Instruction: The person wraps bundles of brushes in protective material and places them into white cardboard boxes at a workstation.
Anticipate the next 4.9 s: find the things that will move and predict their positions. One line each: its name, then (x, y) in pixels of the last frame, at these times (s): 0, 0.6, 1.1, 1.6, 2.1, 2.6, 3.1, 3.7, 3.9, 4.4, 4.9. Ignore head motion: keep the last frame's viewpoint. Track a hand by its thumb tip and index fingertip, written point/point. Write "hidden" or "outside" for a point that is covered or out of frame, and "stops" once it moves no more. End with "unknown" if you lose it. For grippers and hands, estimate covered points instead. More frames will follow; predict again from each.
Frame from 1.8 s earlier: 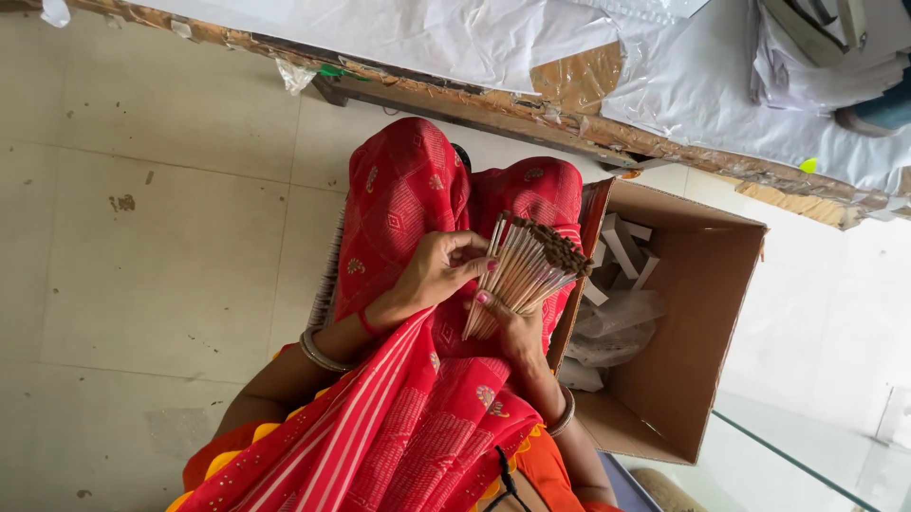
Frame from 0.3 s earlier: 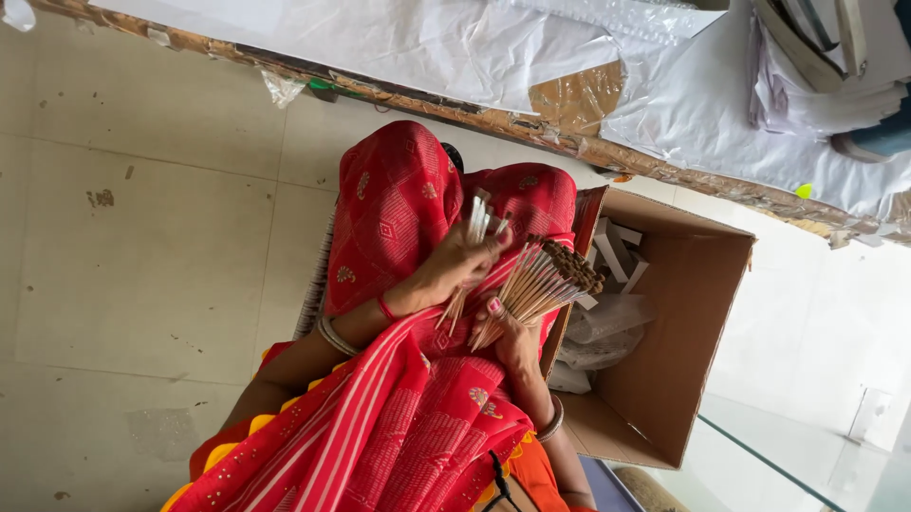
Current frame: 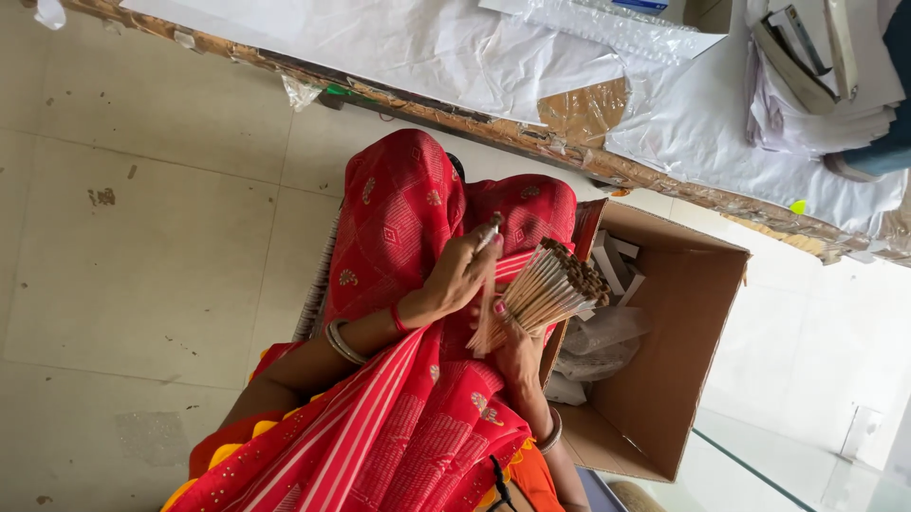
bundle of wooden paintbrushes: (538, 294) (541, 294) (546, 290) (545, 293) (538, 294) (519, 284) (518, 285) (517, 279) (510, 281) (516, 274) (514, 274)
left hand: (502, 247)/(497, 259) (504, 237)/(502, 257) (521, 262)/(508, 269) (516, 262)/(512, 265) (504, 254)/(488, 270) (512, 272)/(498, 266) (518, 270)/(513, 255) (520, 267)/(516, 257) (512, 252)/(502, 251) (520, 256)/(516, 247) (522, 264)/(519, 260)

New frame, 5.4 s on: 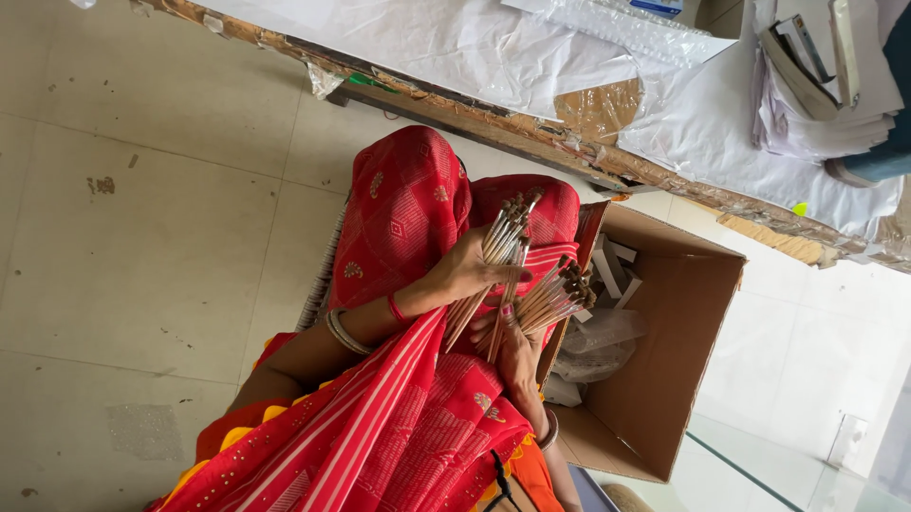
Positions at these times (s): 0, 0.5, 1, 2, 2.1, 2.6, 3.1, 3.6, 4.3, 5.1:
bundle of wooden paintbrushes: (515, 279) (517, 281) (516, 279) (504, 275) (507, 272) (512, 267) (503, 266) (489, 264) (426, 266) outside
small blue staple box: (656, 6) (656, 6) (656, 6) (656, 6) (656, 6) (656, 6) (656, 6) (656, 6) (656, 6) outside
left hand: (527, 275)/(518, 263) (530, 283)/(528, 275) (531, 283)/(528, 269) (501, 271)/(496, 265) (513, 269)/(510, 261) (521, 271)/(519, 261) (518, 267)/(514, 255) (513, 265)/(508, 257) (458, 278)/(456, 263) (619, 20)/outside
right hand: (508, 307)/(494, 301) (503, 311)/(490, 316) (507, 313)/(491, 315) (505, 319)/(497, 309) (505, 316)/(492, 308) (512, 309)/(495, 312) (515, 306)/(490, 314) (510, 307)/(481, 323) (456, 90)/(459, 64) outside

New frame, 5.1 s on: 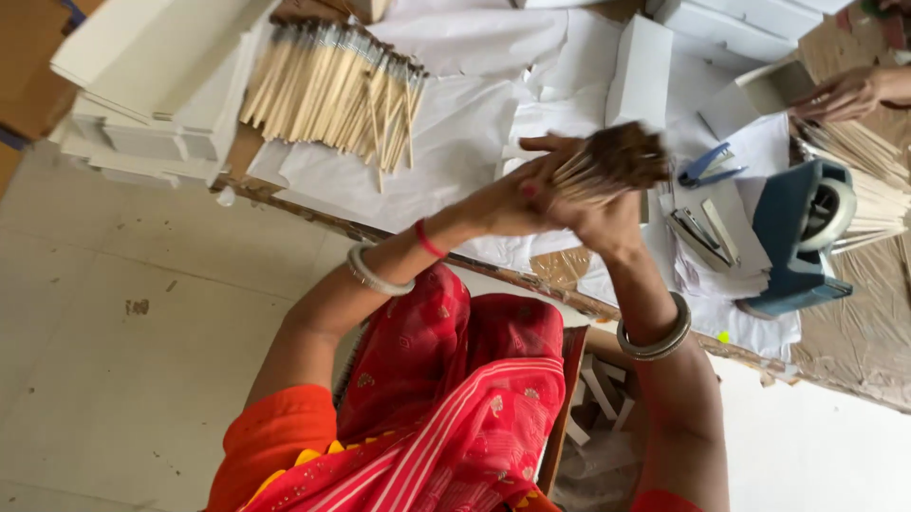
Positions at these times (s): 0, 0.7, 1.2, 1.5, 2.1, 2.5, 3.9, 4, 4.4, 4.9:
bundle of wooden paintbrushes: (595, 171) (600, 150) (598, 203) (597, 242) stops
bundle of wooden paintbrushes: hidden hidden hidden (336, 82) (320, 24) (348, 113) (495, 434) stops
small blue staple box: (549, 160) (524, 130) (567, 184) (652, 236) (669, 285) stops
left hand: (568, 214)/(580, 171) (515, 144)/(517, 101) (561, 191)/(552, 138) (382, 52)/(310, 25) outside (382, 118)/(375, 98) (478, 408)/(486, 394) (479, 423)/(488, 406) (478, 415)/(488, 400) (484, 417)/(491, 397)
right hand: (525, 204)/(535, 155) (568, 173)/(582, 157) (574, 201)/(573, 171) (643, 240)/(654, 213) unknown

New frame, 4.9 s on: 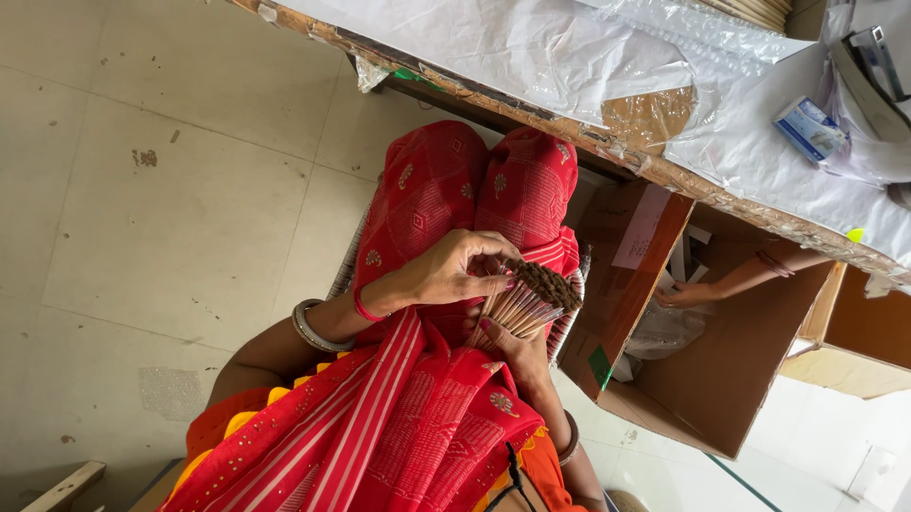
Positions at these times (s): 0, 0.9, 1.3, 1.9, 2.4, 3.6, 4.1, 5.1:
bundle of wooden paintbrushes: (524, 302) (523, 298) (526, 300) (535, 283) (543, 284) (541, 281) (540, 283) (525, 305)
small bunch of a few paintbrushes: hidden hidden hidden (483, 300) hidden (481, 300) (469, 270) (432, 181)
left hand: (508, 286)/(519, 264) (467, 161)/(471, 163) (504, 280)/(507, 272) (542, 316)/(549, 292) (544, 295)/(539, 287) (547, 311)/(548, 288) (550, 309)/(542, 293) (415, 105)/(438, 126)
right hand: (488, 321)/(485, 304) (487, 318)/(487, 301) (487, 319)/(492, 299) (492, 307)/(498, 304) (488, 302)/(512, 283) (477, 310)/(530, 281) (480, 307)/(523, 280) (486, 318)/(500, 295)

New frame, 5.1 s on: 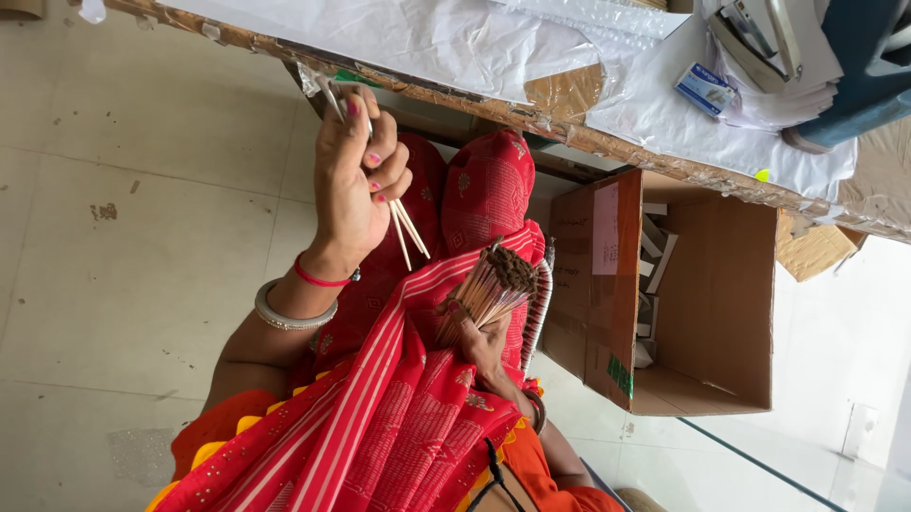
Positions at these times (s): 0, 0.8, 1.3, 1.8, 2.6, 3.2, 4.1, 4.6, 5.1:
bundle of wooden paintbrushes: (491, 290) (497, 279) hidden hidden (495, 269) (503, 269) (516, 267) stops
small bunch of a few paintbrushes: (373, 174) outside outside hidden hidden hidden hidden hidden hidden
left hand: (346, 105)/(371, 122) outside outside outside (460, 247)/(463, 245) (474, 225)/(469, 232) (484, 238)/(492, 226) (480, 231)/(479, 235) (484, 231)/(481, 246)

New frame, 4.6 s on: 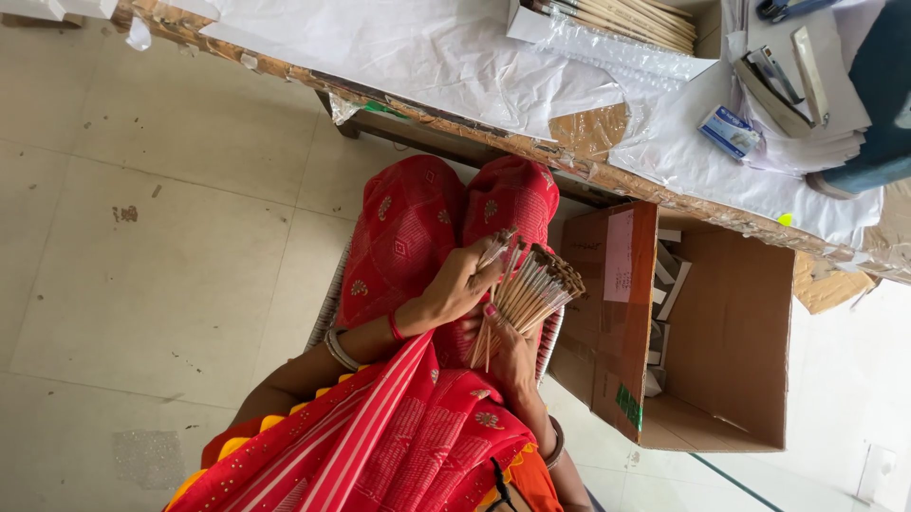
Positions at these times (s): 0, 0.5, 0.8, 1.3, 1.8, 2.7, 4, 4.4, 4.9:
left hand: (501, 259)/(499, 263) (505, 260)/(500, 274) (502, 254)/(496, 266) (489, 239)/(491, 247) (509, 259)/(504, 265) (503, 258)/(497, 273) (520, 275)/(511, 271) stops

